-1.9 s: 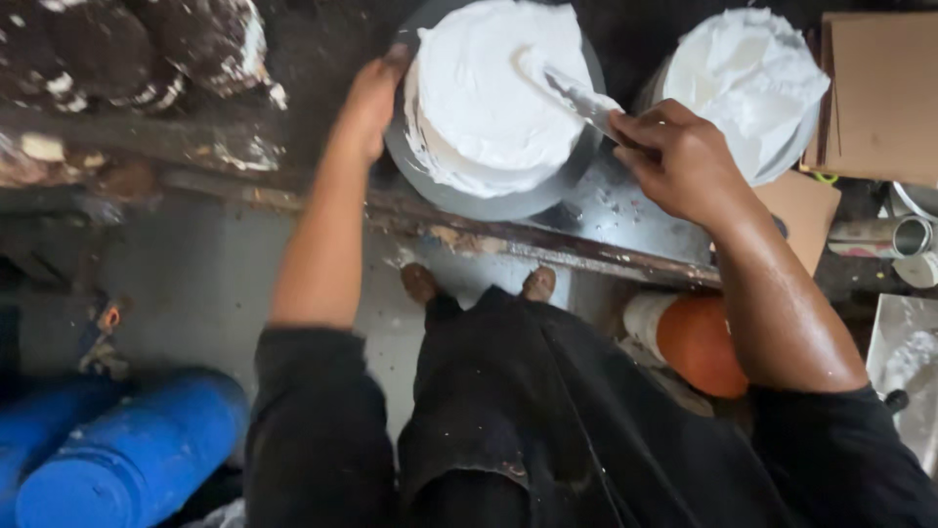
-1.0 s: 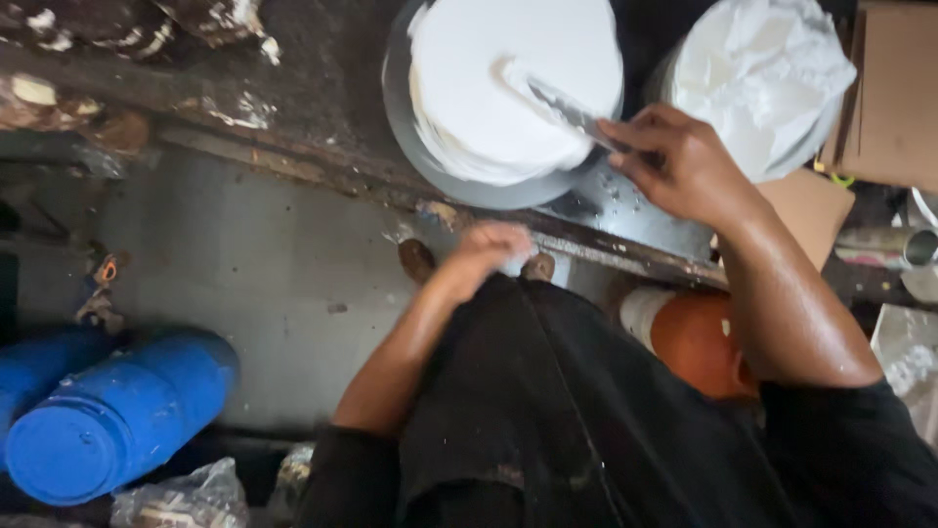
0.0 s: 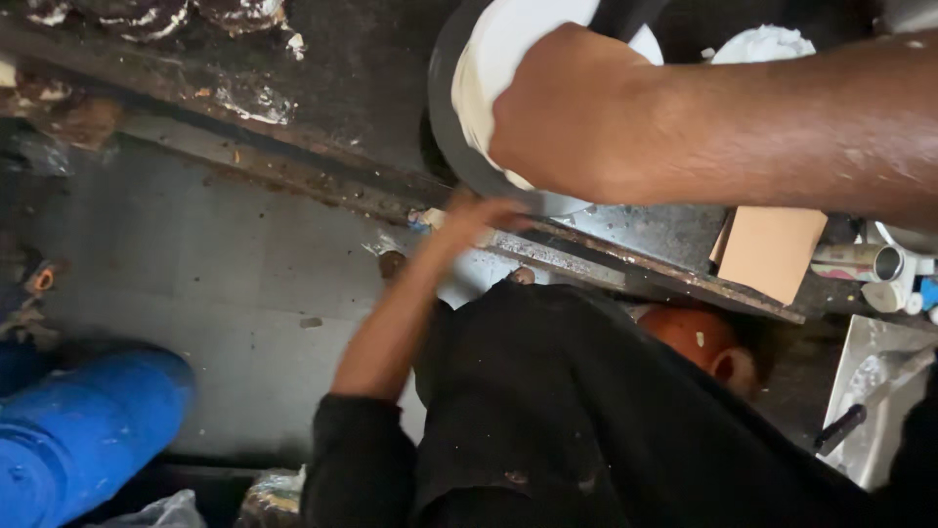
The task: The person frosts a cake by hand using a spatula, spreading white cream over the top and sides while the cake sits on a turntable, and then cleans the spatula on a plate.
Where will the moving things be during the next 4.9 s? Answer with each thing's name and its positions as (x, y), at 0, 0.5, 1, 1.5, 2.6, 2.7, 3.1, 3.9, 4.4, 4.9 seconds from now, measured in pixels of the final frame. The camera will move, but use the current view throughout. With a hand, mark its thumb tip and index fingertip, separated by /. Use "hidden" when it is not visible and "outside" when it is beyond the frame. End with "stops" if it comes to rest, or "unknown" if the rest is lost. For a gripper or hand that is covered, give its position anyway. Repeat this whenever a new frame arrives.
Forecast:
long metal spatula with black handle: (623, 18) (643, 27) (615, 21) (619, 21) (869, 291) (819, 253) (767, 148) (641, 173) (660, 224) (802, 156)
white frosted cake: (513, 66) (525, 73) (517, 66) (525, 76) (592, 81) (592, 81) (592, 81) (545, 80) (538, 75) (569, 73)
round grey cake turntable: (520, 106) (520, 106) (514, 98) (515, 106) (583, 101) (583, 101) (583, 101) (538, 96) (528, 96) (554, 93)
left hand: (517, 183)/(531, 181) (400, 148)/(474, 126) (389, 144)/(468, 122) (387, 145)/(457, 124) (740, 313)/(695, 293) (692, 299)/(662, 278) (661, 238)/(638, 208) (495, 159)/(501, 161) (437, 171)/(450, 162) (682, 257)/(673, 221)
right hand: (595, 146)/(579, 140) (613, 155)/(601, 152) (574, 147)/(562, 146) (569, 149)/(558, 144) (796, 201)/(814, 149) (808, 193)/(831, 140) (714, 168)/(734, 129) (639, 168)/(631, 182) (670, 235)/(656, 235) (784, 183)/(767, 172)

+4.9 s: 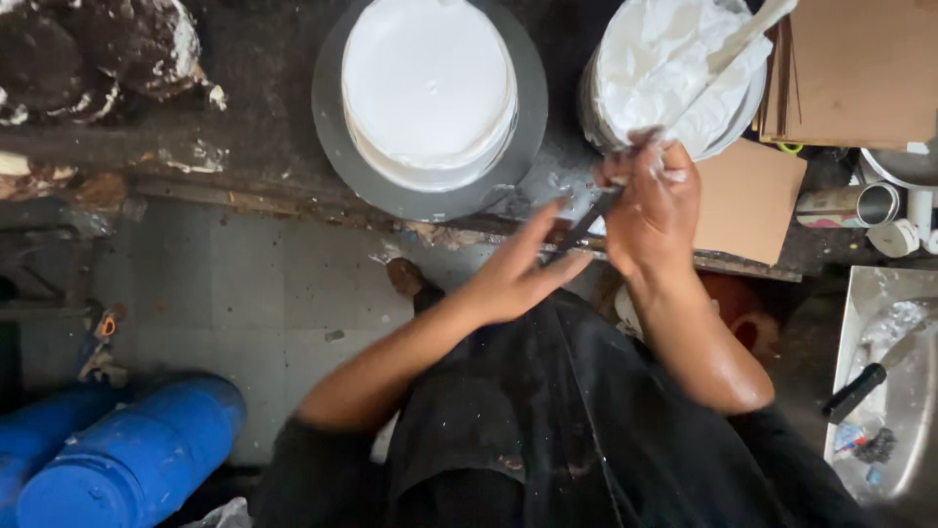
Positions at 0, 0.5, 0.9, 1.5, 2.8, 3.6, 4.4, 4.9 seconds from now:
long metal spatula with black handle: (667, 125) (593, 131) (730, 97) (761, 118) (279, 122) (290, 128) (291, 115) (371, 50)
white frosted cake: (429, 91) (429, 91) (429, 91) (425, 82) (396, 68) (379, 59) (395, 57) (397, 52)
round grey cake turntable: (429, 109) (429, 109) (429, 109) (429, 97) (419, 112) (408, 109) stops
left hand: (566, 248)/(559, 212) (541, 230)/(534, 221) (575, 231)/(563, 196) (407, 210)/(420, 209) (403, 197)/(415, 192) (391, 192)/(396, 180) (384, 186)/(385, 168) (378, 180)/(382, 168)
right hand: (652, 157)/(640, 147) (730, 148)/(732, 118) (696, 144)/(707, 118) (783, 119)/(762, 110) (338, 124)/(334, 114) (348, 126)/(344, 115) (348, 131)/(340, 119) (363, 125)/(350, 106)

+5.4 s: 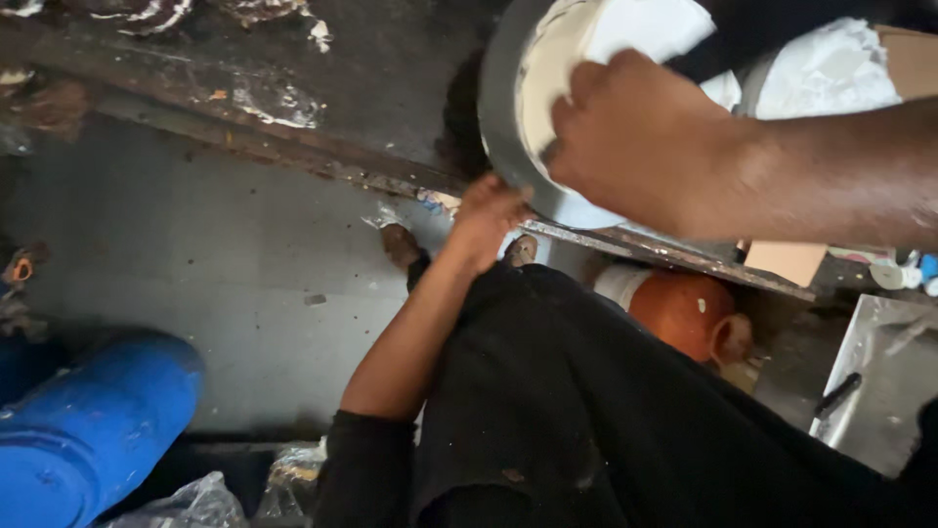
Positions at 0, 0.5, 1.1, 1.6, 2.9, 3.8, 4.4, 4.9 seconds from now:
long metal spatula with black handle: (696, 66) (702, 72) (724, 64) (732, 65) (937, 183) (885, 173) (798, 148) (763, 140)
white frosted cake: (616, 51) (614, 44) (609, 53) (612, 54) (687, 128) (687, 128) (666, 95) (672, 111)
round grey cake turntable: (589, 111) (589, 105) (588, 102) (584, 102) (671, 150) (671, 150) (645, 118) (654, 127)
left hand: (528, 191)/(529, 181) (502, 141)/(507, 134) (507, 140)/(512, 129) (520, 156)/(530, 149) (821, 305)/(793, 274) (627, 285)/(608, 270) (530, 181)/(522, 165) (498, 171)/(499, 165)
right hand: (641, 149)/(632, 126) (635, 164)/(624, 147) (646, 172)/(625, 163) (652, 168)/(635, 162) (903, 186)/(918, 160) (855, 207)/(848, 171) (788, 204)/(809, 186) (750, 183)/(766, 185)

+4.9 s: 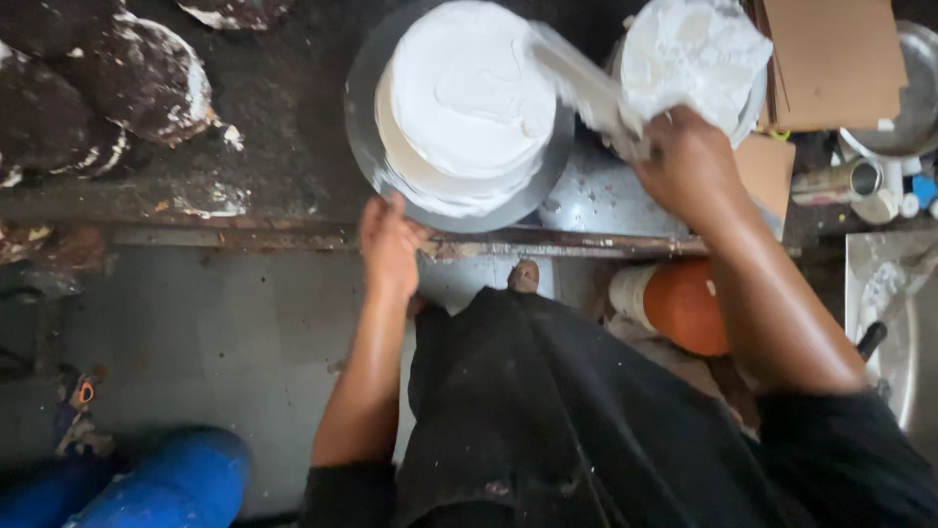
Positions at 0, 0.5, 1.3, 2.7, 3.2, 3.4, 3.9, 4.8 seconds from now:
long metal spatula with black handle: (608, 106) (543, 123) (536, 151) (574, 151) (569, 149) (567, 148) (589, 142) (600, 130)
white frosted cake: (466, 103) (476, 111) (474, 107) (490, 110) (491, 121) (489, 116) (483, 122) (494, 117)
round grey cake turntable: (460, 120) (460, 130) (470, 123) (483, 133) (482, 138) (484, 133) (475, 139) (488, 142)
left hand: (392, 194)/(397, 189) (435, 219)/(426, 198) (440, 214)/(444, 209) (469, 244)/(472, 232) (404, 224)/(413, 215) (448, 226)/(442, 220) (364, 220)/(392, 192) (380, 133)/(380, 131)
right hand: (612, 147)/(629, 145) (585, 178)/(593, 169) (589, 197)/(591, 181) (603, 177)/(611, 174) (608, 176)/(609, 169) (607, 175)/(615, 171) (602, 171)/(611, 160) (626, 165)/(632, 151)

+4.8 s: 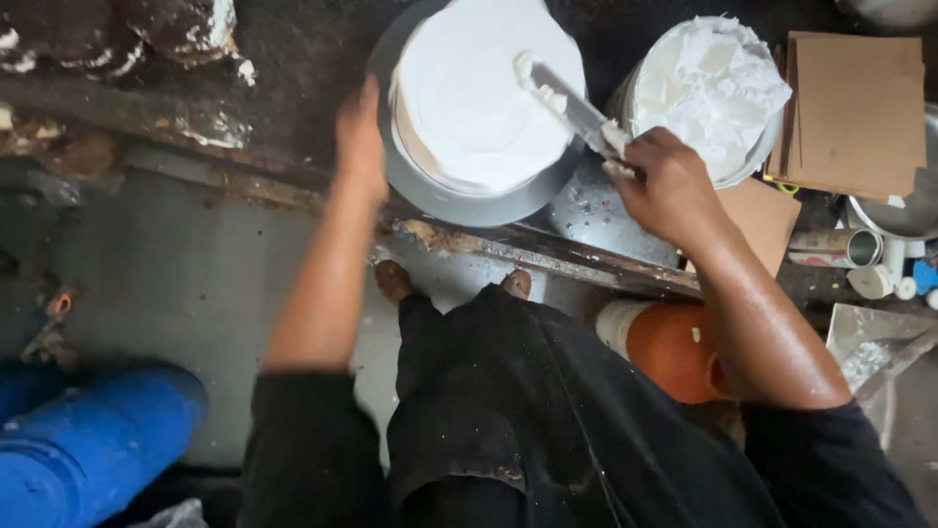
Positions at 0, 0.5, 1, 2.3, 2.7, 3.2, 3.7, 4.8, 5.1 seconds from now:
long metal spatula with black handle: (594, 128) (564, 163) (393, 160) (410, 177) (388, 161) (377, 150) (400, 164) (581, 151) (693, 136)
white frosted cake: (487, 91) (483, 98) (455, 85) (474, 78) (457, 75) (450, 86) (474, 75) (490, 82) (490, 82)
left hand: (381, 95)/(385, 98) (470, 231)/(454, 201) (525, 205)/(538, 202) (329, 163)/(417, 144) (335, 163)/(418, 143) (325, 141)/(408, 126) (368, 155)/(426, 150) (534, 233)/(525, 221) (596, 237)/(591, 196)
right hand: (613, 166)/(622, 154) (591, 196)/(601, 183) (475, 142)/(467, 121) (456, 153)/(461, 153) (436, 142)/(437, 151) (437, 130)/(427, 137) (447, 137)/(448, 141) (742, 182)/(754, 172) (657, 160)/(675, 133)

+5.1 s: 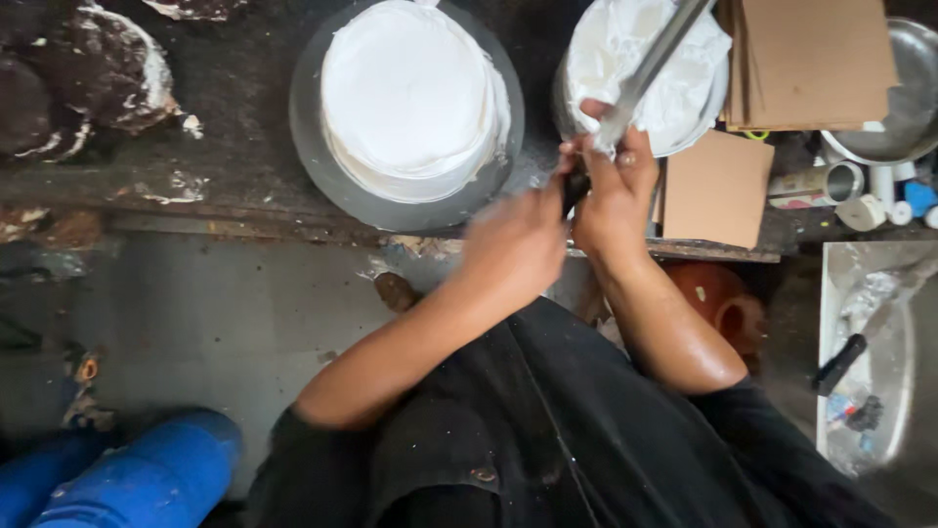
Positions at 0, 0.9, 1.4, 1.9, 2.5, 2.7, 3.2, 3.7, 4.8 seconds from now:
long metal spatula with black handle: (623, 114) (539, 154) (554, 197) (654, 119) (594, 141) (566, 142) (617, 146) (637, 101) (638, 108)
round steel plate: (897, 106) (897, 106) (897, 106) (897, 106) (897, 106) (897, 106) (897, 106) (863, 125) (862, 86)
left hand: (545, 231)/(534, 191) (425, 222)/(426, 212) (344, 215)/(350, 202) (546, 252)/(533, 227) (524, 246)/(514, 259) (519, 217)/(516, 248) (556, 204)/(550, 240) (585, 188)/(584, 220) (589, 177)/(574, 161)
right hand: (593, 144)/(609, 112) (535, 153)/(533, 98) (549, 205)/(549, 155) (686, 116)/(646, 88) (772, 118)/(781, 115) (696, 128)/(725, 114) (783, 181)/(823, 162) (832, 136)/(867, 113) (826, 152)/(864, 115)

